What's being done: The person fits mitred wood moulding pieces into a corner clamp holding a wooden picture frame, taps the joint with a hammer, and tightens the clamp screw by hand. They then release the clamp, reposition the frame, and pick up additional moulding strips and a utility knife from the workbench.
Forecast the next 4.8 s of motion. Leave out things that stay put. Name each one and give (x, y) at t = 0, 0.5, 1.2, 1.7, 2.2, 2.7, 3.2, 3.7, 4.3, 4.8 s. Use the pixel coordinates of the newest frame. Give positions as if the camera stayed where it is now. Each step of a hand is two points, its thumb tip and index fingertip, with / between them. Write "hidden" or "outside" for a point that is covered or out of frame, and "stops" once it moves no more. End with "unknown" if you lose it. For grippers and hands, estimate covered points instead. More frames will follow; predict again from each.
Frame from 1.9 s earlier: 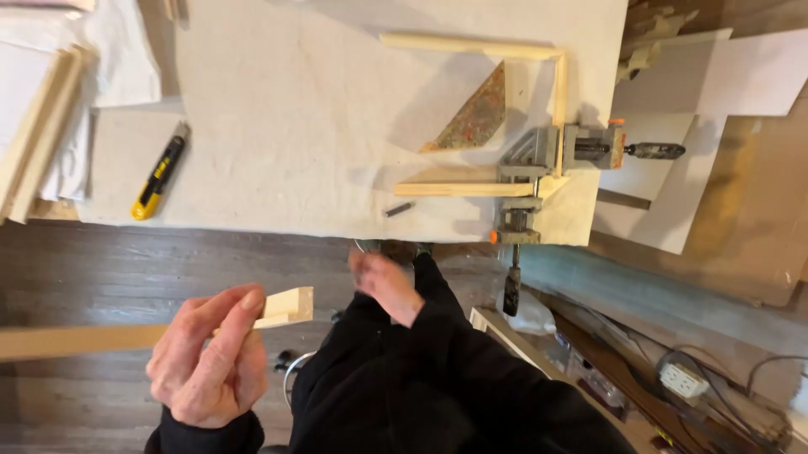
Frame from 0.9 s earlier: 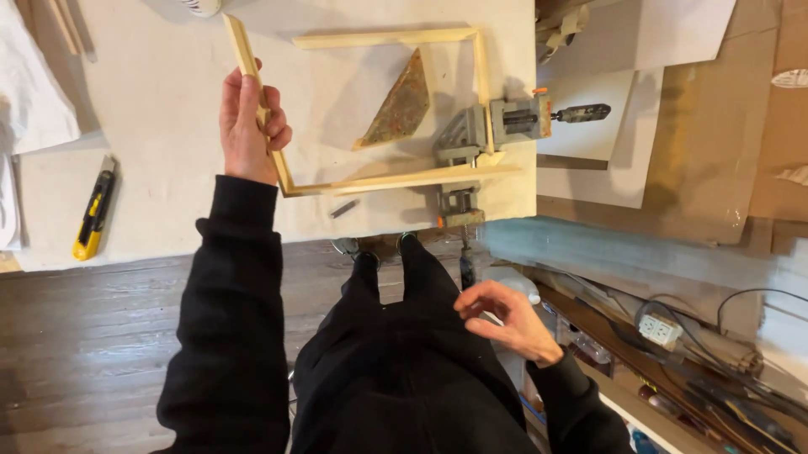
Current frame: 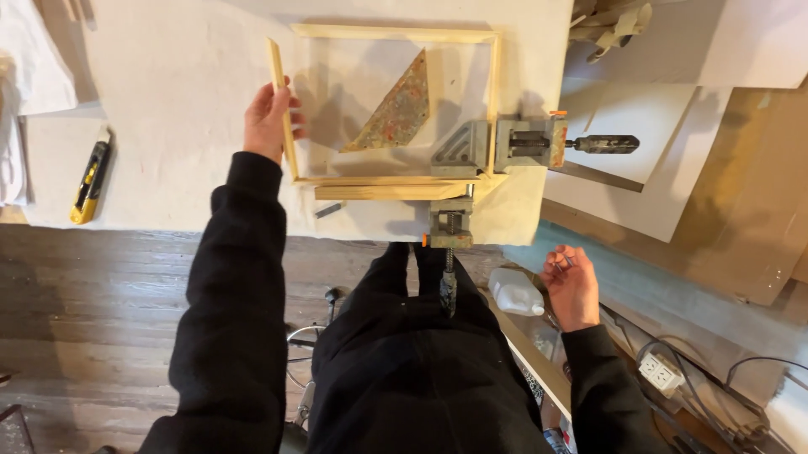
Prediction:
L-shaped wooden frame half: (290, 145) (285, 129) (285, 129) (285, 129) (285, 129) (285, 129) (285, 129) (285, 129) (285, 129) (294, 131)
paint-spattered triangular plate: (399, 111) (399, 111) (399, 111) (399, 111) (398, 110) (468, 133) (471, 137) (477, 140) (473, 137) (462, 151)
left hand: (284, 89)/(289, 83) (198, 239)/(278, 154) (109, 309)/(185, 200) (283, 135)/(265, 102) (378, 117)/(385, 90) (445, 140)/(454, 102) (449, 142)/(460, 106) (452, 143)/(464, 106) (443, 149)/(438, 110) (370, 202)/(390, 177)
right hand: (579, 250)/(560, 253) (362, 291)/(325, 262) (231, 377)/(233, 270) (435, 288)/(430, 254) (491, 100)/(506, 81) (496, 96)/(513, 65) (490, 91)/(508, 54) (498, 91)/(512, 52) (494, 109)/(500, 63) (481, 177)/(447, 117)

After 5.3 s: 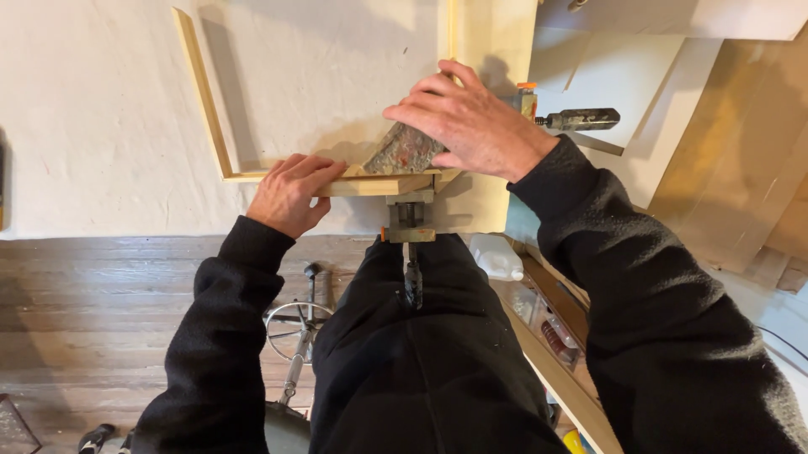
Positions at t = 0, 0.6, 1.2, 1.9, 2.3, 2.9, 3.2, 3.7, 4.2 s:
L-shaped wooden frame half: (212, 124) (191, 109) stops
paint-spattered triangular plate: (407, 146) (400, 140) (411, 126) (407, 111) (410, 116) (413, 116) (415, 116) (416, 121) (422, 108)
left hand: (323, 198)/(341, 165) (323, 198)/(343, 188) (379, 203)/(407, 180) (395, 195)/(395, 185) (398, 193)/(398, 185) (401, 196)/(400, 188) (402, 194)/(400, 184) (402, 197)/(402, 187) (417, 191)/(429, 162)
right hand: (433, 168)/(389, 110) (427, 135)/(393, 91) (430, 125)/(407, 92) (407, 287)/(405, 276) (401, 292)/(411, 277) (407, 286)/(405, 276) (417, 274)/(388, 284) (417, 285)/(394, 282) (496, 151)/(490, 131)

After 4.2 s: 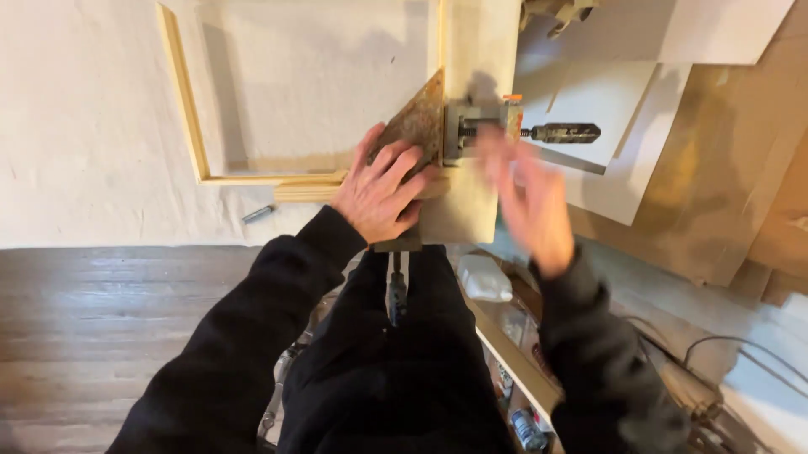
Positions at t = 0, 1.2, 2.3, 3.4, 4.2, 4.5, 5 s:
paint-spattered triangular plate: (419, 122) (415, 120) (412, 121) (406, 123) (407, 125) (411, 128) (399, 126)
black clamp screw handle: (566, 132) (566, 132) (566, 132) (551, 126) (557, 115) (541, 131) (575, 114)
right hand: (492, 165)/(485, 146) (470, 14)/(457, 1) (530, 131)/(543, 84) (559, 125)/(547, 136) (548, 157)/(542, 130) (518, 149)/(535, 141) (509, 151)/(536, 113)

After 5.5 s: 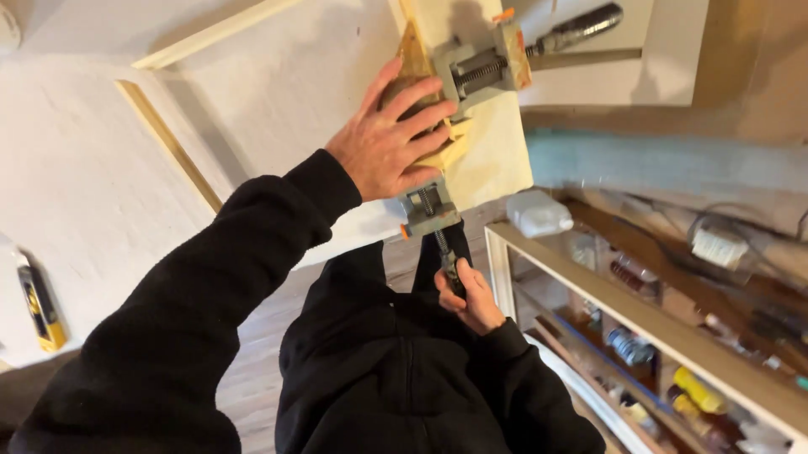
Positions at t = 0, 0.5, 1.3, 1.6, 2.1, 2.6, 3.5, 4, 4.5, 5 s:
L-shaped wooden frame half: (187, 170) (187, 170) (180, 166) (185, 162) (182, 161) (183, 157) (190, 153) stops
paint-spattered triangular plate: (412, 63) (401, 89) (419, 125) stops
black clamp screw handle: (452, 274) hidden hidden hidden hidden hidden hidden hidden hidden (472, 278)
left hand: (437, 183)/(440, 140) (430, 185)/(433, 144) (308, 206)/(317, 192) (313, 203)/(326, 190) (310, 202)/(322, 189) stops
right hand: (464, 263)/(439, 293) (396, 232)/(457, 182) (400, 212)/(447, 168) (400, 214)/(436, 172) (398, 216)/(431, 173) (403, 214)/(436, 172) (428, 193)/(480, 170) (423, 194)/(473, 164) (445, 180)/(490, 169) (506, 158)/(521, 147)

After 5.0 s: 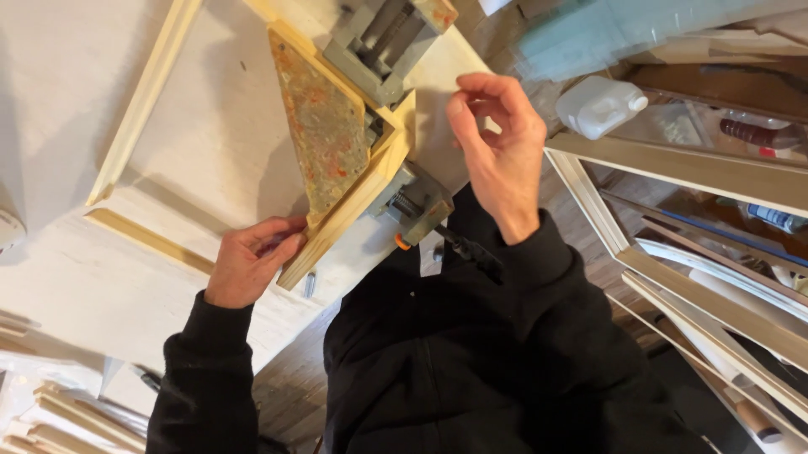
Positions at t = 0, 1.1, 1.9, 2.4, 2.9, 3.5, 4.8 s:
L-shaped wooden frame half: (170, 250) (170, 252) (167, 249) (237, 250) stops
black clamp screw handle: (475, 255) (480, 256) (462, 246) (474, 252) (485, 231) (478, 223) (485, 235)
left hand: (298, 240)/(304, 223) (299, 240)/(306, 221) (293, 233)/(300, 216) (291, 237)/(269, 220) (509, 204)/(515, 233) (494, 197)/(489, 211) (384, 353)/(386, 336)
right hand: (453, 101)/(467, 76) (494, 242)/(465, 261) (448, 247)/(467, 245) (496, 218)/(503, 191) outside outside (388, 349)/(362, 355)

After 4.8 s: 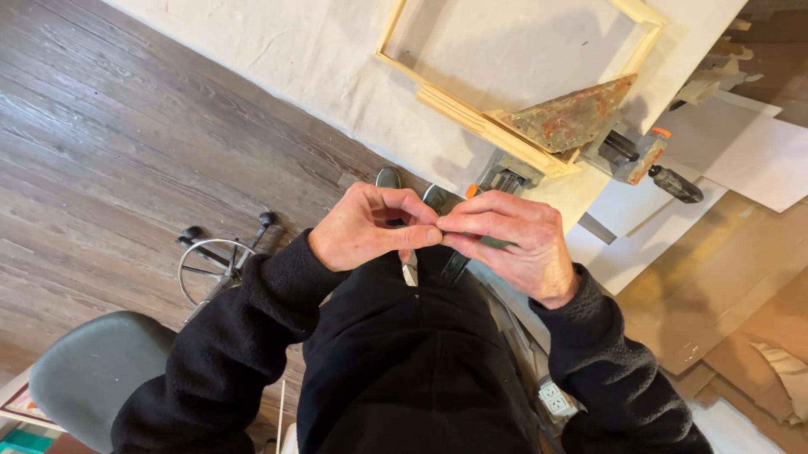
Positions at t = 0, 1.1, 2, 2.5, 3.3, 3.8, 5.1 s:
small metal nail: hidden (452, 250) (504, 231) (495, 241) (559, 188) (585, 166) hidden
left hand: (432, 237)/(436, 232) (441, 250)/(449, 249) (403, 129)/(404, 109) (484, 258)/(494, 244) (388, 252)/(386, 254) (567, 185)/(575, 171) (579, 175)/(583, 168)
right hand: (447, 242)/(446, 221) (457, 259)/(467, 246) (514, 238)/(505, 241) (506, 243)/(502, 261) (579, 227)/(582, 220) (594, 170)/(593, 165) outside/(804, 9)

